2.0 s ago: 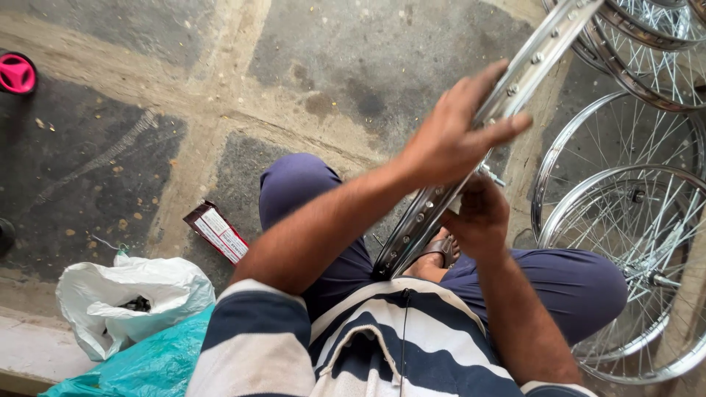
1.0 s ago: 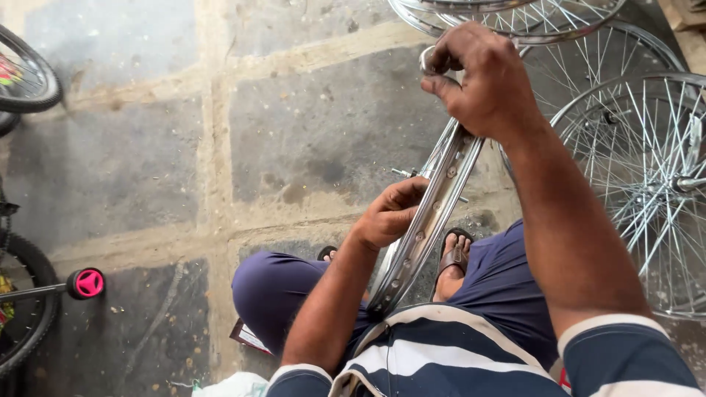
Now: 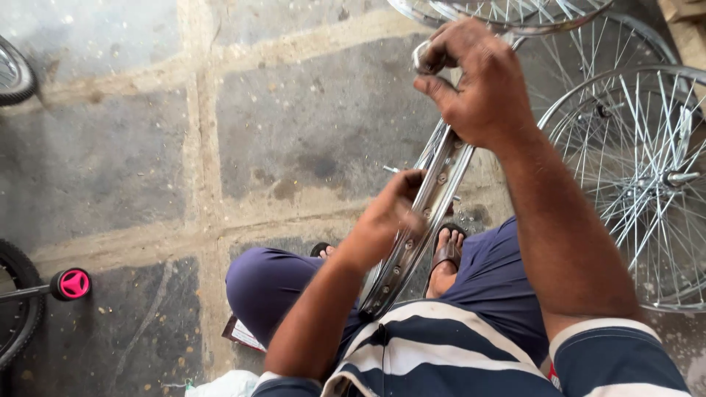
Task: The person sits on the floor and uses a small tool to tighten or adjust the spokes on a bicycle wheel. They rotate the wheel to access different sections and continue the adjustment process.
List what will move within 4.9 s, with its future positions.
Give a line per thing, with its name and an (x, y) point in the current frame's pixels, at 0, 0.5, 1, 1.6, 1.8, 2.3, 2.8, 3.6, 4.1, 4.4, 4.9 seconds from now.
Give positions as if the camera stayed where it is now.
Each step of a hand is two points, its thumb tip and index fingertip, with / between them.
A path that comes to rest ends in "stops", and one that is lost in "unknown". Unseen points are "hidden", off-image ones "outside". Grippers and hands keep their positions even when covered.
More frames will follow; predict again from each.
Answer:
chrome spoked bicycle wheel: (437, 182) (427, 160) (416, 176) (413, 176) (420, 172) (427, 155) (436, 160) (431, 169) (427, 167) (422, 172) (431, 155)
small round metal spoke key: (425, 57) (425, 28) (405, 49) (391, 91) (411, 85) (468, 160) (486, 147) (430, 36) (425, 31) (423, 36) (422, 47)
left hand: (432, 204)/(430, 173) (389, 262)/(381, 232) (408, 171)/(424, 151) (411, 205)/(431, 188) (408, 205)/(429, 186) (407, 197)/(427, 180) (413, 205)/(433, 181) (412, 206)/(434, 188) (410, 208)/(431, 182) (405, 170)/(415, 150) (409, 185)/(416, 164)
right hand: (420, 76)/(432, 62) (423, 47)/(429, 31) (404, 67)/(412, 55) (383, 111)/(399, 100) (408, 114)/(421, 97) (449, 179)/(465, 164) (465, 167)/(486, 150) (420, 54)/(435, 44) (415, 52)/(431, 47) (414, 51)/(428, 38) outside

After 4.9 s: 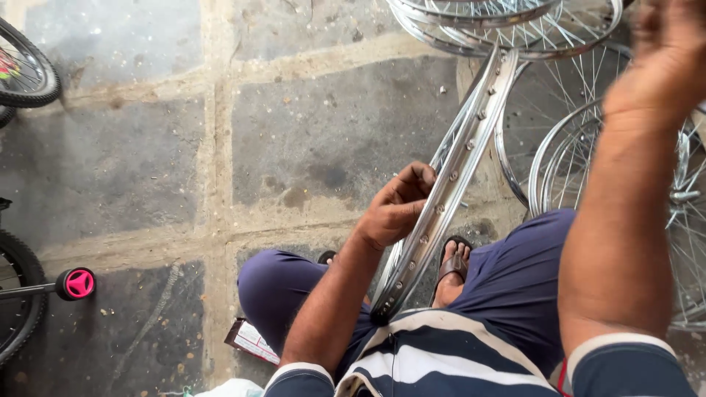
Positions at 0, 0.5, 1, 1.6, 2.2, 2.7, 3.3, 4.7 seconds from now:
chrome spoked bicycle wheel: (448, 179) (439, 207) (441, 203) (446, 196) (445, 195) (448, 193) (442, 195) (431, 161)
small round metal spoke key: (444, 80) (443, 90) (441, 86) (440, 83) (442, 87) (445, 87) (434, 88) (416, 211)
left hand: (426, 206)/(434, 187) (433, 219)/(442, 202) (426, 220)/(437, 201) (430, 217)/(443, 199) (426, 221)/(442, 200) (426, 210)/(437, 188) (429, 231)/(445, 210) (419, 234)/(402, 200)
right hand: outside (431, 108)/(446, 87) (432, 107)/(446, 92) (433, 103)/(448, 90) (435, 105)/(448, 94) (435, 102)/(448, 92) (426, 105)/(439, 91) (417, 215)/(417, 196)

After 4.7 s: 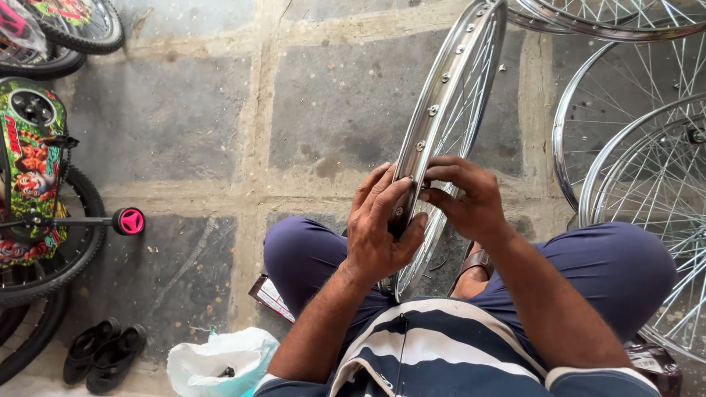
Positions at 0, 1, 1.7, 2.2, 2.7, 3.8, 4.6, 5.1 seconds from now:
chrome spoked bicycle wheel: (446, 138) (430, 137) (432, 143) (430, 145) (442, 135) (443, 140) (450, 141) (451, 140)
left hand: (422, 215)/(406, 178) (423, 235)/(365, 175) (425, 243)/(371, 180) (432, 198)/(384, 122) (423, 223)/(404, 187) (424, 241)/(368, 192) (429, 250)/(373, 195) (429, 254)/(372, 196)
right hand: (425, 195)/(428, 174) (424, 207)/(427, 179) (431, 209)/(430, 185) (451, 202)/(441, 180) (441, 187)/(437, 174) (426, 214)/(424, 184) (433, 224)/(428, 194) (432, 225)/(427, 194)

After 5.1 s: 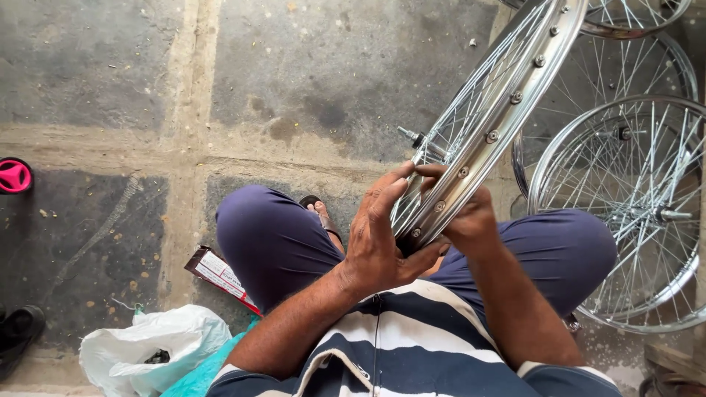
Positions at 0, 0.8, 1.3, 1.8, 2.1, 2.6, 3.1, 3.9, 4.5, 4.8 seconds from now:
chrome spoked bicycle wheel: (483, 130) (474, 120) (468, 120) (468, 126) (465, 121) (467, 119) (469, 122) (471, 116) (463, 119) (465, 121)
left hand: (446, 249)/(402, 185) (466, 184)/(459, 110) (446, 224)/(438, 182) (445, 225)/(431, 187) (440, 224)/(428, 189) (441, 225)/(427, 193) (441, 227)/(427, 196) (441, 227)/(428, 194) (441, 213)/(437, 168) (440, 230)/(430, 190)
right hand: (442, 216)/(441, 184) (434, 209)/(442, 199) (456, 185)/(454, 168) (435, 194)/(441, 178) (435, 201)/(441, 180) (433, 206)/(436, 173) (443, 201)/(441, 171) (437, 205)/(437, 168) (451, 191)/(453, 176) (446, 195)/(443, 180)

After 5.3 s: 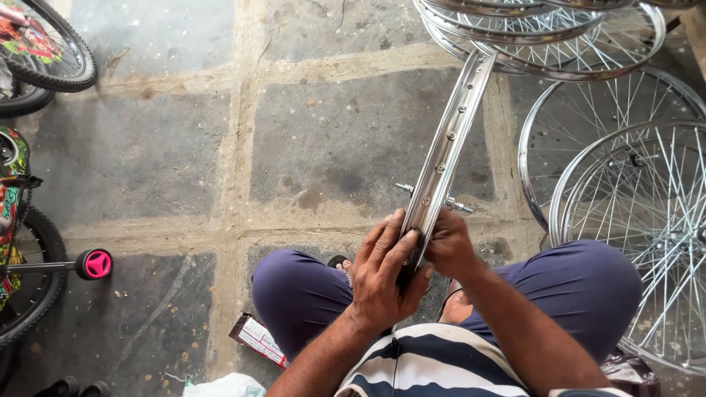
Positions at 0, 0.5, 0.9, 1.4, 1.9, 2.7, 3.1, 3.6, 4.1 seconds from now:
left hand: (427, 265)/(411, 230) (430, 263)/(412, 235) (430, 262)/(416, 235) (431, 263)/(418, 236) (431, 265)/(418, 238) (439, 247)/(426, 205) (435, 260)/(422, 223) (434, 266)/(383, 217) (431, 269)/(382, 219)
right hand: (421, 241)/(416, 223) (429, 241)/(427, 218) (431, 237)/(430, 211) (433, 244)/(427, 221) (433, 239)/(431, 214) (452, 217)/(451, 202) (430, 233)/(430, 211) (433, 237)/(432, 214) (433, 237)/(433, 208)

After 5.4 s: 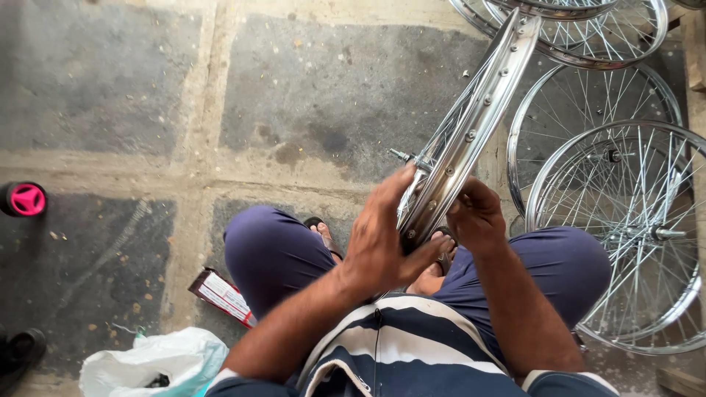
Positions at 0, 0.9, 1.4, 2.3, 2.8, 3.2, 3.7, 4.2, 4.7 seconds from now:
chrome spoked bicycle wheel: (468, 135) (453, 143) (449, 146) (453, 138) (459, 137) (457, 134) (458, 127) (456, 134) (454, 138)
left hand: (447, 234)/(409, 164) (421, 238)/(411, 193) (419, 239)/(389, 186) (425, 243)/(383, 178) (430, 247)/(384, 183) (428, 248)/(384, 185) (429, 246)/(385, 176) (440, 213)/(434, 167) (437, 225)/(424, 183)
right hand: (456, 207)/(449, 180) (411, 210)/(416, 185) (414, 219)/(414, 191) (421, 208)/(422, 181) (429, 209)/(434, 176) (425, 204)/(426, 188) (427, 211)/(433, 184) (456, 201)/(460, 188) (427, 202)/(433, 182)

